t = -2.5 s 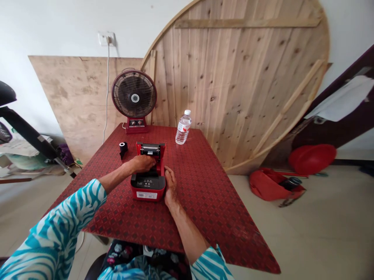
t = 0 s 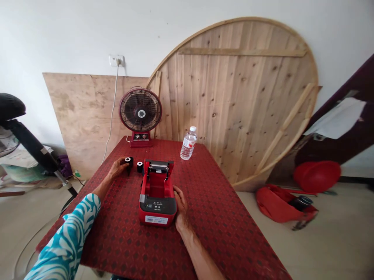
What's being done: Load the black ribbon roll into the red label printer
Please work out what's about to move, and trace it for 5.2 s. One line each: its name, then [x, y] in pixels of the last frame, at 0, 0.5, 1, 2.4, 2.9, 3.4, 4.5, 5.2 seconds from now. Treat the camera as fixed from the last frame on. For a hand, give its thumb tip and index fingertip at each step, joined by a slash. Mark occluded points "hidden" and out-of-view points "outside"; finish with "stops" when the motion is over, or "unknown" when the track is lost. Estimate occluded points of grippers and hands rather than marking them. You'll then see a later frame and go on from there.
black ribbon roll: [127, 164] [133, 172] [159, 189] [157, 189] [157, 189] [157, 189] [157, 189] [158, 192]
left hand: [132, 164]/[130, 160] [133, 170]/[139, 168] [157, 192]/[161, 187] [157, 210]/[158, 210] [143, 199]/[147, 192] [138, 198]/[144, 191] [141, 198]/[144, 187] [156, 189]/[160, 189]
right hand: [175, 192]/[172, 187] [174, 190]/[171, 186] [173, 190]/[170, 184] [178, 163]/[169, 163] [174, 191]/[172, 185] [175, 192]/[173, 183] unknown

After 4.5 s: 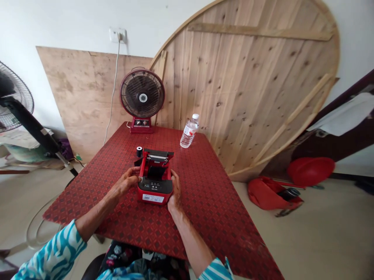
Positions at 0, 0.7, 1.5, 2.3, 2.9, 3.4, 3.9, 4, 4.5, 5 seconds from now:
black ribbon roll: [155, 171] [155, 175] [124, 152] hidden hidden [129, 155] stops
black ribbon roll: [139, 152] [139, 152] [139, 152] [139, 152] [146, 162] [156, 170] stops
left hand: [140, 179]/[143, 170] [154, 172]/[158, 173] [124, 151]/[128, 143] [139, 153]/[141, 151] [142, 168]/[146, 159] [151, 171]/[158, 172] [156, 170]/[159, 172] [155, 174]/[158, 174] [152, 185]/[153, 187] [148, 194]/[154, 190]

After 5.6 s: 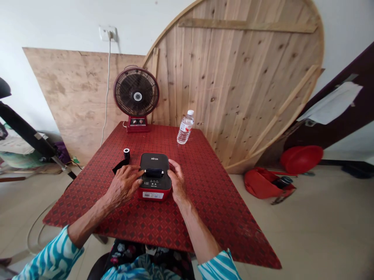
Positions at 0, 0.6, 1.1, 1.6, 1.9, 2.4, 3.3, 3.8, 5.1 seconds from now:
black ribbon roll: [156, 170] [156, 170] [156, 170] [156, 170] [158, 168] [147, 158] [130, 142] [137, 152] hidden
left hand: [139, 179]/[144, 173] [140, 176]/[141, 167] [139, 178]/[141, 167] [142, 164]/[145, 161] [149, 162]/[152, 157] unknown
right hand: [168, 170]/[169, 161] [171, 172]/[169, 167] stops

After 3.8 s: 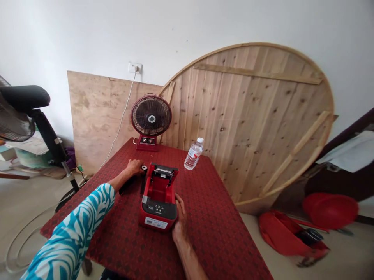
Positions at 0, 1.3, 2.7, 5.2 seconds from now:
black ribbon roll: hidden [142, 174] [160, 195] [160, 195]
left hand: [146, 170]/[145, 165] [139, 180]/[142, 173] [151, 206]/[156, 193] [149, 193]/[149, 183]

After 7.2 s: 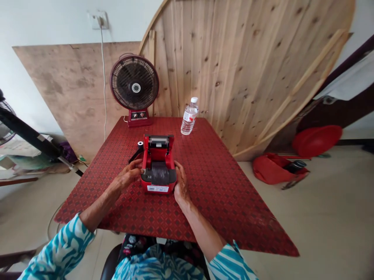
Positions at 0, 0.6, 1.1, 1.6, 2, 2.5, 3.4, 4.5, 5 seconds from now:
black ribbon roll: [158, 166] [158, 166] [157, 164] [156, 165] [114, 142] [127, 148] [133, 149] stops
black ribbon roll: [141, 146] [141, 146] [141, 146] [141, 146] [141, 146] [141, 146] [126, 140] [159, 165] [158, 165]
left hand: [145, 171]/[145, 161] [152, 161]/[157, 159] [161, 164]/[163, 164] [160, 166]/[166, 161] [115, 140]/[116, 134] [128, 148]/[129, 143] [129, 141]/[127, 138] [158, 164]/[161, 162] [155, 177]/[157, 178]

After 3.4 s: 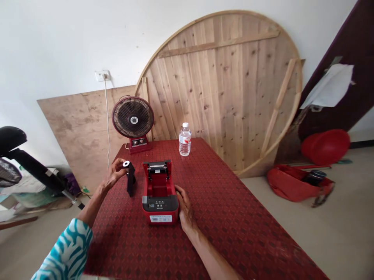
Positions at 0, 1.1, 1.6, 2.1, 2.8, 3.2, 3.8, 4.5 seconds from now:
black ribbon roll: [127, 168] [160, 191] stops
left hand: [130, 169]/[129, 166] [158, 191]/[161, 188] [156, 205]/[158, 206] [154, 215]/[159, 210] [149, 208]/[149, 194] [141, 196]/[143, 188] [146, 196]/[146, 185] [145, 193]/[145, 183]
right hand: [178, 191]/[174, 186] [176, 191]/[173, 185] [177, 192]/[173, 186] [172, 161]/[167, 163] [172, 189]/[172, 178] [175, 188]/[173, 179] [178, 191]/[174, 186] [177, 191]/[173, 185]

